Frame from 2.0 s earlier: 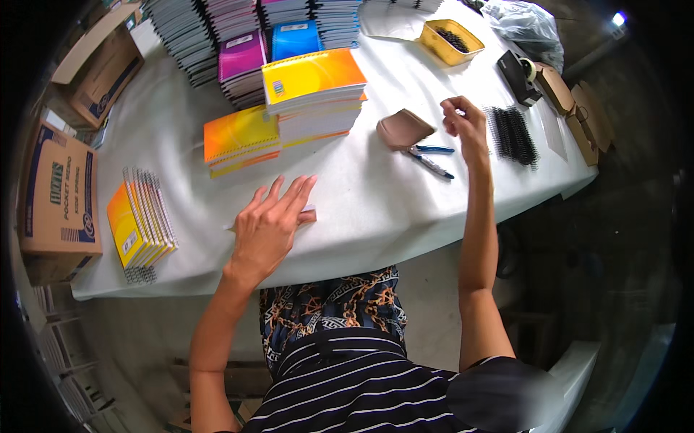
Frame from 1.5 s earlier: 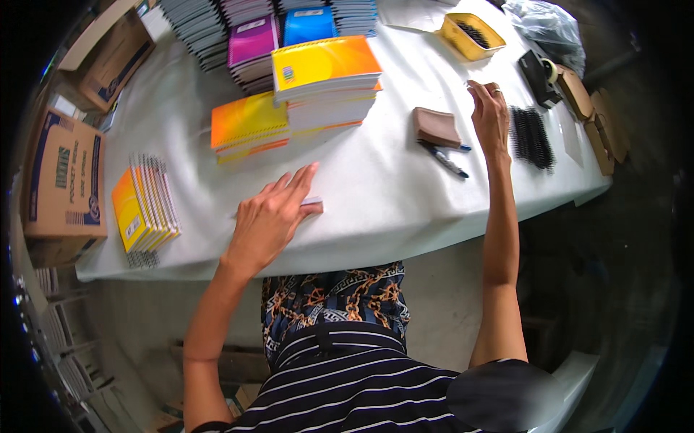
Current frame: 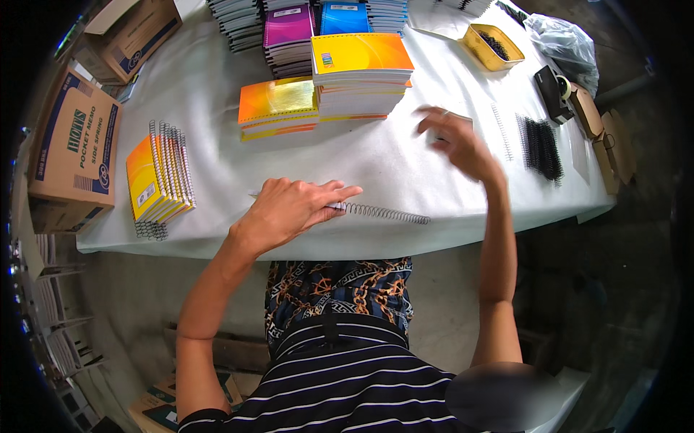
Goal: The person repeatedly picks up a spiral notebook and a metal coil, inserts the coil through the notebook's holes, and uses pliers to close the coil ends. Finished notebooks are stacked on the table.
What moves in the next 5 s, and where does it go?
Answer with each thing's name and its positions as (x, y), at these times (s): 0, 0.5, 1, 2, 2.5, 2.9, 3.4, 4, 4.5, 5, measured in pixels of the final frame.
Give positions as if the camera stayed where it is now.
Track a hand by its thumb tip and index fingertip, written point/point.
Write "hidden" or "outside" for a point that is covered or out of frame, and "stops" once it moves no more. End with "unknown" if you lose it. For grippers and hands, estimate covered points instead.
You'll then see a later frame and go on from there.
brown curved pad: (453, 130) (402, 167) (348, 189) (327, 173) (318, 185) (329, 177) (336, 164) (335, 156) (373, 146) (373, 146)
blue-handled pliers: (462, 155) (462, 155) (462, 155) (462, 155) (462, 155) (462, 155) (462, 155) (462, 155) (463, 151) (333, 218)
yellow-orange notebook: (301, 201) (302, 205) (305, 197) (308, 193) (305, 194) (315, 194) (330, 186) (321, 191) (328, 181) (301, 164)
black spiral coil: (382, 213) (381, 214) (378, 209) (370, 193) (361, 201) (359, 208) (352, 183) (336, 187) (329, 163) (316, 159)
left hand: (338, 217)/(355, 188) (325, 212)/(345, 179) (319, 210)/(337, 155) (312, 201)/(313, 155) (308, 198)/(297, 133) (317, 195)/(277, 127) (313, 185)/(287, 131) (311, 189)/(305, 143) (314, 195)/(311, 156) (316, 189)/(305, 146)
right hand: (430, 147)/(418, 134) (430, 169)/(397, 162) (369, 201)/(357, 186) (384, 184)/(350, 176) (376, 184)/(340, 175) (369, 186)/(344, 175) (360, 181)/(334, 166) (357, 171)/(344, 151) (460, 161)/(464, 142) (334, 226)/(333, 195)

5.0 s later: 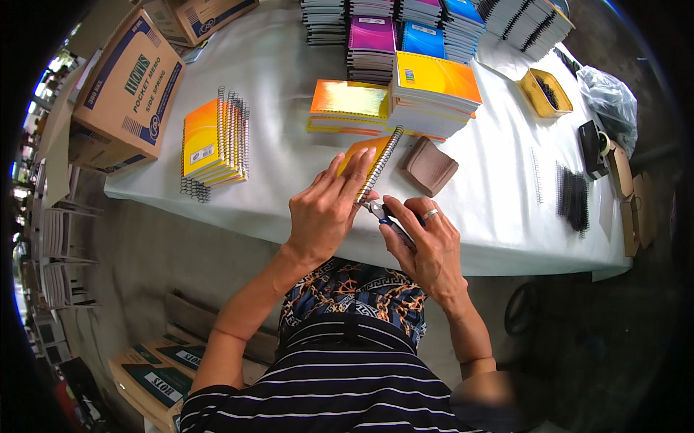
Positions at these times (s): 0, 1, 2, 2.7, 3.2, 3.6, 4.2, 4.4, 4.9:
blue-handled pliers: (388, 220) (348, 167) (384, 177) stops
yellow-orange notebook: (364, 165) (191, 129) (197, 135) stops
yellow-orange notebook: (350, 100) (350, 100) (341, 104) (331, 113) (354, 196) (365, 197) (369, 197) (363, 195) (358, 195)
black spiral coil: (381, 163) (197, 111) (176, 153) (176, 153) (176, 153) hidden hidden hidden hidden
black spiral coil: (537, 176) (537, 176) (537, 176) (537, 176) (537, 176) (537, 176) (458, 194) (437, 202) (443, 202)
left hand: (372, 191)/(374, 149) (136, 146)/(158, 84) (275, 156)/(246, 106) (360, 169)/(332, 120) (349, 201)/(344, 147) (379, 210)/(390, 169) (381, 211)/(397, 172) (385, 208)/(402, 171) (386, 208)/(400, 171)
right hand: (383, 228)/(389, 200) (250, 139)/(252, 98) (346, 124)/(339, 99) (344, 116)/(348, 121) (371, 202)/(381, 193) (420, 196)/(421, 176) (441, 191)/(439, 176) (411, 208)/(410, 195) (410, 212)/(411, 195)

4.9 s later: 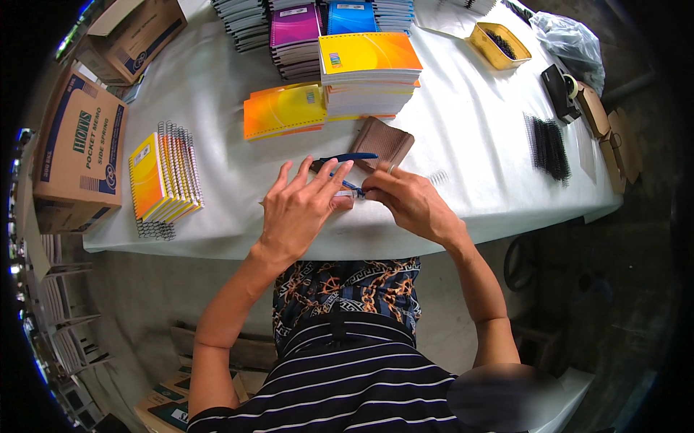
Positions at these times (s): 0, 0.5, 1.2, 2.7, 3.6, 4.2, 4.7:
brown curved pad: (383, 146) (379, 147) (375, 182) (356, 165) (430, 144) (431, 153) (431, 153)
blue-handled pliers: (342, 169) (342, 169) (342, 169) (342, 169) (342, 169) (344, 193) (311, 224)
yellow-orange notebook: (308, 198) (310, 203) (309, 188) (325, 186) (306, 181) (284, 177) (276, 175)
black spiral coil: (399, 185) (381, 219) (390, 199) (357, 181) (312, 171) (298, 175) (286, 176)
left hand: (344, 202)/(349, 161) (351, 225)/(367, 184) (332, 201)/(329, 153) (320, 187)/(283, 125) (292, 193)/(295, 156) (298, 204)/(280, 165) (275, 204)/(264, 162)
right hand: (370, 201)/(367, 183) (392, 171)/(389, 149) (397, 183)/(374, 174) (373, 173)/(351, 166) (437, 163)/(431, 140) (346, 208)/(339, 177) (315, 232)/(304, 217)

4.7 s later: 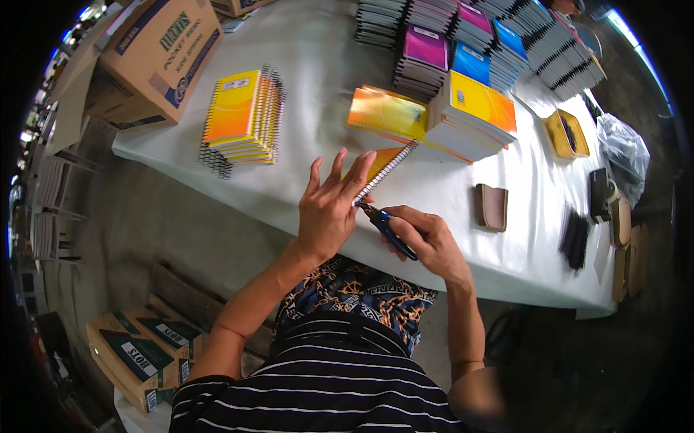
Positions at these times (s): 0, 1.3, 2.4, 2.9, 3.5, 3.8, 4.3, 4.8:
blue-handled pliers: (385, 225) hidden (440, 184) stops
yellow-orange notebook: (377, 168) (230, 106) stops
yellow-orange notebook: (387, 113) (413, 150) (371, 193) (368, 196) (373, 190) (373, 190) (374, 194) (363, 206)
black spiral coil: (385, 173) (253, 100) stops
black spiral coil: hidden hidden (567, 222) (500, 211) (445, 212) (445, 211) (460, 225) (437, 239)
left hand: (355, 192)/(372, 151) (407, 190)/(412, 143) (401, 209)/(426, 176) (401, 209)/(425, 176) (403, 207)/(431, 177) (402, 208)/(431, 178) (412, 219)/(439, 189) (388, 227)/(423, 193)
right hand: (388, 233)/(380, 216) (420, 160)/(431, 157) (562, 213)/(569, 216) (493, 208)/(494, 194) (435, 214)/(437, 203) (436, 213)/(434, 204) (426, 219)/(433, 211) (487, 232)/(480, 203)

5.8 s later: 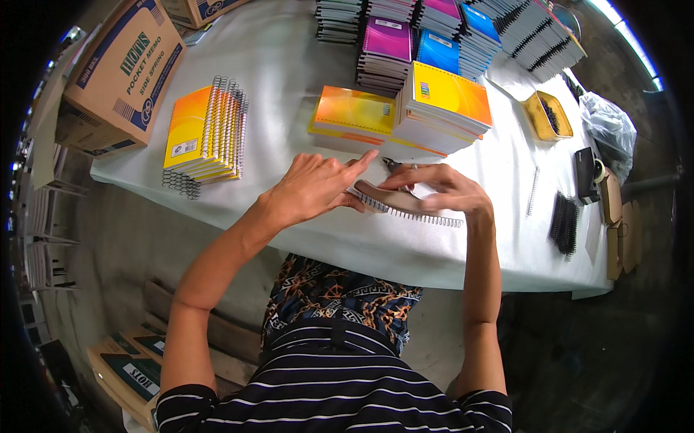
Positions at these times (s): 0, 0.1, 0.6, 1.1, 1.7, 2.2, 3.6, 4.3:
brown curved pad: (395, 199) (385, 186) (390, 182) (396, 189) (373, 181) (358, 178) (476, 192) (476, 192)
blue-handled pliers: (395, 168) (395, 168) (395, 168) (395, 168) (395, 168) (395, 168) (367, 220) (369, 206)
yellow-orange notebook: (331, 187) (333, 186) (339, 183) (351, 192) (360, 201) (362, 197) (358, 166) (318, 134)
black spiral coil: (410, 214) (398, 219) (405, 202) (405, 210) (387, 208) (381, 199) (368, 167) (331, 145)
left hand: (358, 207)/(372, 148) (355, 204)/(368, 144) (352, 198)/(365, 134) (347, 198)/(359, 133) (347, 197)/(335, 128) (347, 193)/(321, 122) (337, 190)/(353, 149) (293, 166)/(310, 121)
right hand: (416, 206)/(385, 184) (413, 200)/(384, 180) (404, 190)/(384, 175) (411, 194)/(383, 177) (398, 191)/(370, 175) (371, 189)/(361, 169) (364, 241)/(362, 206) (372, 213)/(360, 195)

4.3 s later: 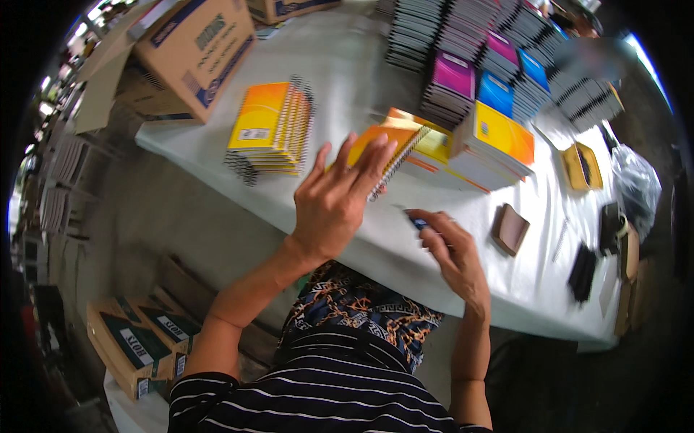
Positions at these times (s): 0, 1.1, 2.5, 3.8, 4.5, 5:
brown curved pad: (510, 229) (510, 229) (510, 229) (510, 229) (510, 229) (451, 236)
blue-handled pliers: (421, 225) (463, 216) stops
yellow-orange notebook: (385, 152) (268, 120) (260, 115) stops
yellow-orange notebook: (425, 135) (425, 135) (403, 217) (397, 216) (389, 225) (396, 222)
black spiral coil: (398, 163) (240, 133) (237, 125) hidden hidden hidden
black spiral coil: (561, 240) (561, 240) (561, 240) (465, 243) (454, 273) (464, 262)
left hand: (359, 176)/(388, 138) (246, 113)/(246, 99) (401, 223)/(396, 161) (429, 241)/(455, 206) (417, 256)/(441, 238) (408, 244)/(440, 204)
right hand: (423, 232)/(413, 215) (323, 143)/(320, 121) (413, 232)/(419, 221) (451, 246)/(452, 239) (467, 252)/(469, 235) (448, 245)/(436, 223)

